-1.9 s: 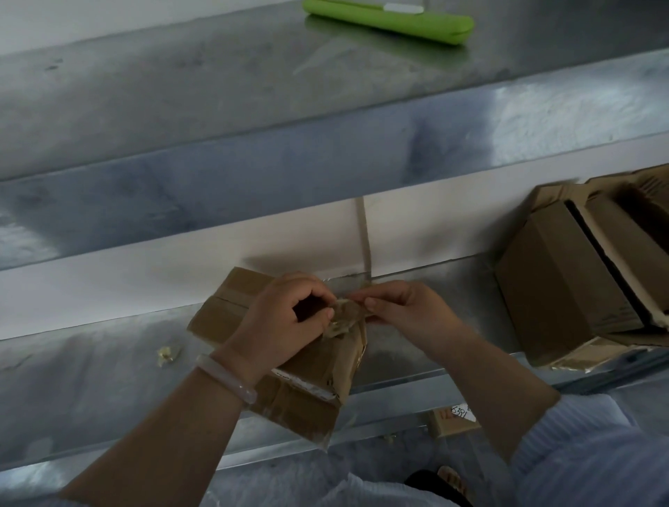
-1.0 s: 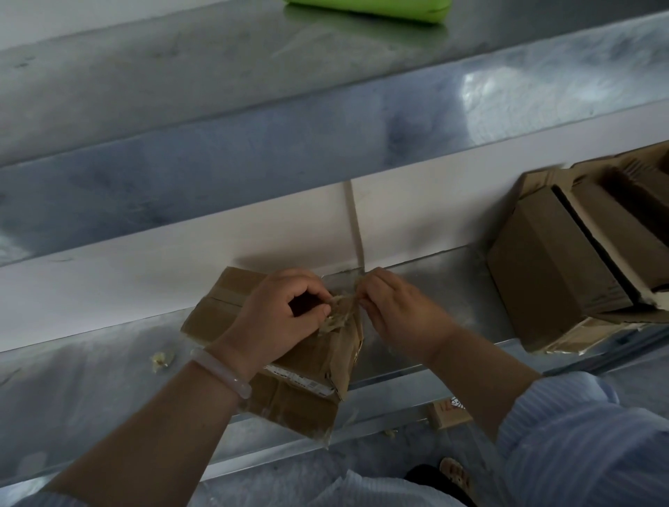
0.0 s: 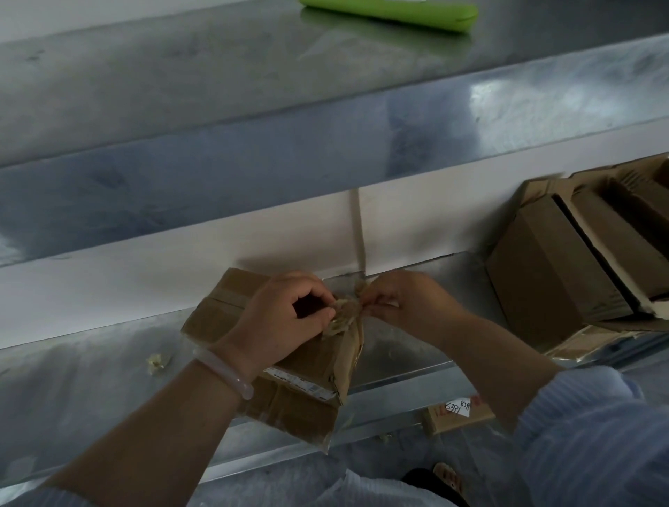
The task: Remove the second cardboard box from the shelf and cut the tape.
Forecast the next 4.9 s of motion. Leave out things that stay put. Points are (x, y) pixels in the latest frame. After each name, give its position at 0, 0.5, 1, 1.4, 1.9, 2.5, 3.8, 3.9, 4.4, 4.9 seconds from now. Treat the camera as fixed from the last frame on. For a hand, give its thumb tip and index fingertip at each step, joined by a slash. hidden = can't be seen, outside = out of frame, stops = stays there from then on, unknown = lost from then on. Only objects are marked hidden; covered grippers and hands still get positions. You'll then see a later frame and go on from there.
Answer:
small brown cardboard box with white label: (280, 353) (280, 354) (280, 354) (280, 354) (276, 355) (270, 354) (264, 361) stops
crumpled strip of packing tape: (343, 316) (342, 316) (344, 312) (340, 313) (339, 308) (332, 317) (285, 327) (286, 327) (266, 308) (257, 320)
left hand: (334, 310)/(334, 305) (334, 312)/(335, 307) (333, 305)/(329, 300) (330, 302)/(333, 297) (333, 303)/(330, 297) (323, 324)/(331, 305) (278, 319)/(283, 324) (289, 323)/(283, 311) (267, 300)/(265, 300) (258, 310)/(269, 286)
right hand: (362, 311)/(356, 305) (361, 292)/(356, 295) (354, 275)/(355, 282) (351, 291)/(350, 299) (349, 274)/(340, 276) (346, 327)/(332, 302) (312, 340)/(302, 326) (311, 341)/(302, 324) (290, 373)/(293, 304) (286, 361)/(281, 331)

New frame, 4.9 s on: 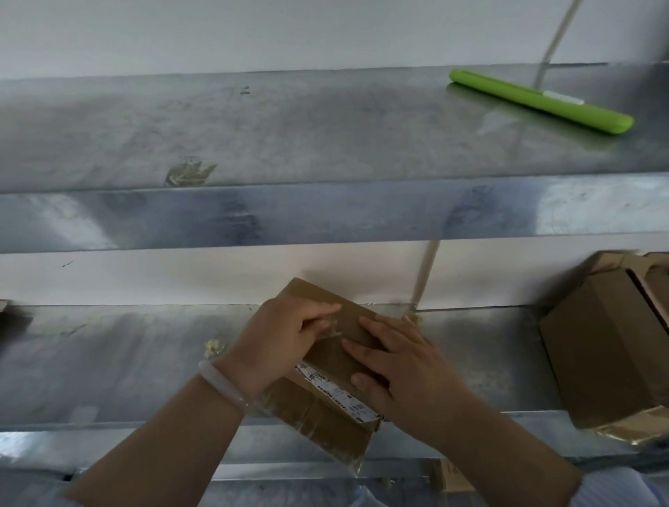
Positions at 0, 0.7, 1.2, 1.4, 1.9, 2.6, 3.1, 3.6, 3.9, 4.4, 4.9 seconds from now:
small brown cardboard box with white label: (329, 366) (339, 367) (339, 369) (339, 370) (339, 371) (336, 372) (339, 370) (340, 371) (342, 372) (340, 363) (340, 363)
crumpled strip of packing tape: (330, 328) (310, 313) (319, 319) (327, 328) (292, 321) (273, 312) (261, 310) (264, 318) (263, 322) (268, 302) (267, 306)
left hand: (331, 320)/(344, 300) (291, 309)/(296, 307) (324, 325)/(320, 290) (342, 331)/(331, 320) (304, 324)/(300, 318) (272, 305)/(263, 308) (267, 307)/(266, 304) (279, 345)/(264, 353) (274, 341)/(265, 350) (286, 375)/(278, 357) (272, 353)/(271, 353)
right hand: (353, 372)/(346, 344) (373, 381)/(361, 336) (351, 377)/(351, 330) (350, 377)/(347, 336) (347, 380)/(343, 339) (329, 371)/(329, 328) (339, 368)/(335, 329) (320, 374)/(318, 331) (321, 379)/(317, 335) (323, 344)/(315, 307) (324, 350)/(317, 313)

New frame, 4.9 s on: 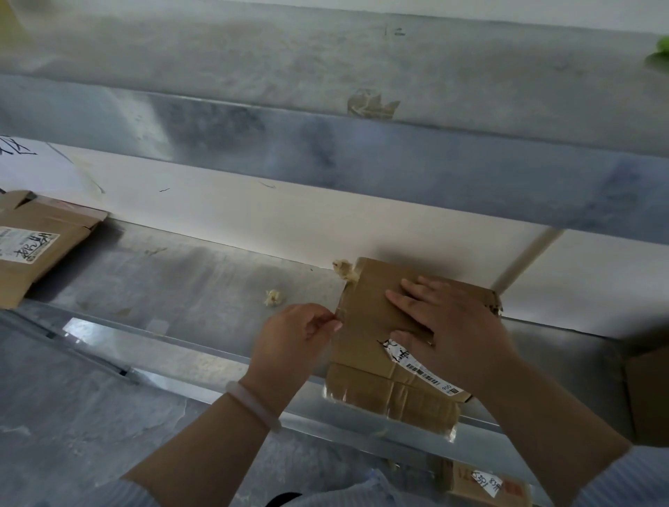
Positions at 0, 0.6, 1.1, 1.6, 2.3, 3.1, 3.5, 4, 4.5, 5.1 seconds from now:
crumpled strip of packing tape: (344, 271) (341, 282) (342, 285) (342, 286) (341, 285) (348, 283) (362, 288) (354, 271) (358, 251) (343, 263)
left hand: (338, 317)/(336, 317) (328, 327)/(331, 334) (326, 331)/(329, 339) (339, 326)/(345, 311) (326, 314)/(332, 308) (327, 281)/(328, 286) (343, 298)/(350, 284) (329, 280)/(331, 286) (339, 250)/(343, 256) (353, 271)/(346, 265)
right hand: (394, 329)/(388, 290) (392, 342)/(390, 307) (390, 343)/(388, 308) (390, 346)/(389, 309) (390, 345)/(389, 310) (390, 349)/(389, 315) stops

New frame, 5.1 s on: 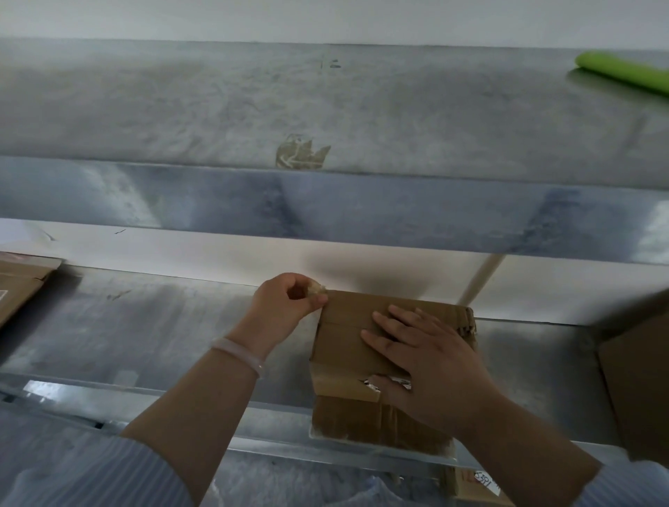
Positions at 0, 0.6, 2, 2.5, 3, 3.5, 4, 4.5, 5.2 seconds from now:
small brown cardboard box with white label: (387, 370) (390, 372) (388, 372) (388, 371) (389, 371) (394, 373) (404, 378) (401, 374) (399, 371)
crumpled strip of packing tape: (315, 289) (315, 284) (317, 303) (299, 314) (276, 317) (253, 319) stops
left hand: (326, 295)/(319, 288) (322, 290)/(324, 269) (315, 304)/(323, 294) (311, 318)/(306, 311) (279, 290)/(283, 285) (313, 321)/(321, 322) (334, 338)/(355, 336) (340, 371)/(341, 295) (355, 350)/(342, 312)
right hand: (373, 374)/(367, 335) (378, 359)/(364, 332) (378, 360)/(364, 333) (379, 361)/(364, 333) (382, 361)/(388, 346) (471, 344)/(461, 325) (492, 335)/(471, 337) (448, 374)/(435, 313) (468, 357)/(474, 330)

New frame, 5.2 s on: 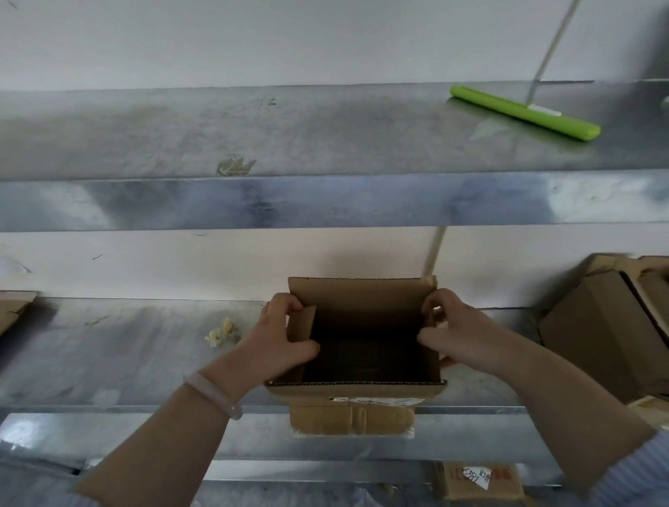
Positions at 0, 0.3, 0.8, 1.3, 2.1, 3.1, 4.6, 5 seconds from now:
small brown cardboard box with white label: (358, 353) (371, 335) (372, 373) (369, 352) (369, 327) (374, 321) (378, 380) (379, 378)
left hand: (318, 340)/(305, 308) (269, 350)/(293, 287) (324, 423)/(316, 357) (329, 355)/(283, 280) (316, 311)/(310, 297) (284, 295)/(292, 276) (373, 379)/(360, 334) (361, 373)/(350, 349)
right hand: (413, 334)/(418, 311) (467, 335)/(452, 304) (421, 375)/(424, 355) (430, 349)/(443, 295) (440, 327)/(426, 293) (435, 344)/(436, 302) (394, 365)/(407, 328) (412, 370)/(416, 327)

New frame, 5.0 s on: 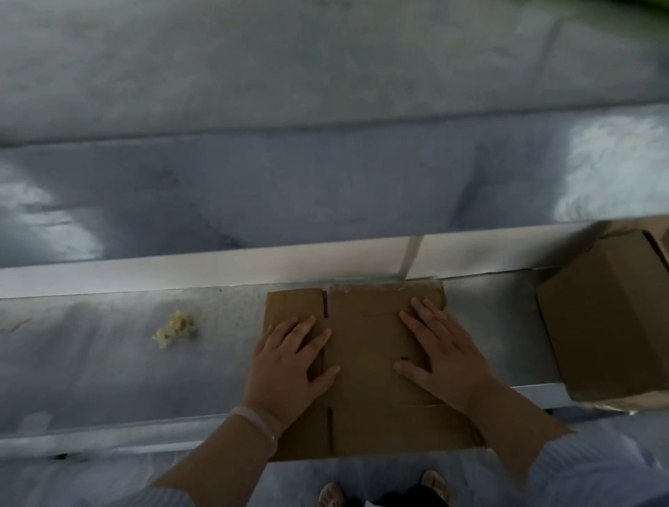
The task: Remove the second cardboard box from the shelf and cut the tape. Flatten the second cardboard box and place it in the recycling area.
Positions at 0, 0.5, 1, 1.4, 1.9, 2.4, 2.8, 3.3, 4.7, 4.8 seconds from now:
small brown cardboard box with white label: (362, 370) (365, 371) (379, 396) (349, 436) outside outside outside outside outside outside
left hand: (340, 366)/(328, 336) (343, 394)/(322, 332) (297, 403)/(252, 380) (240, 469)/(205, 447) outside outside outside outside outside outside
right hand: (399, 362)/(401, 306) (401, 366)/(414, 304) (460, 375)/(461, 364) (442, 394)/(440, 367) (217, 428)/(229, 394) outside outside outside outside outside

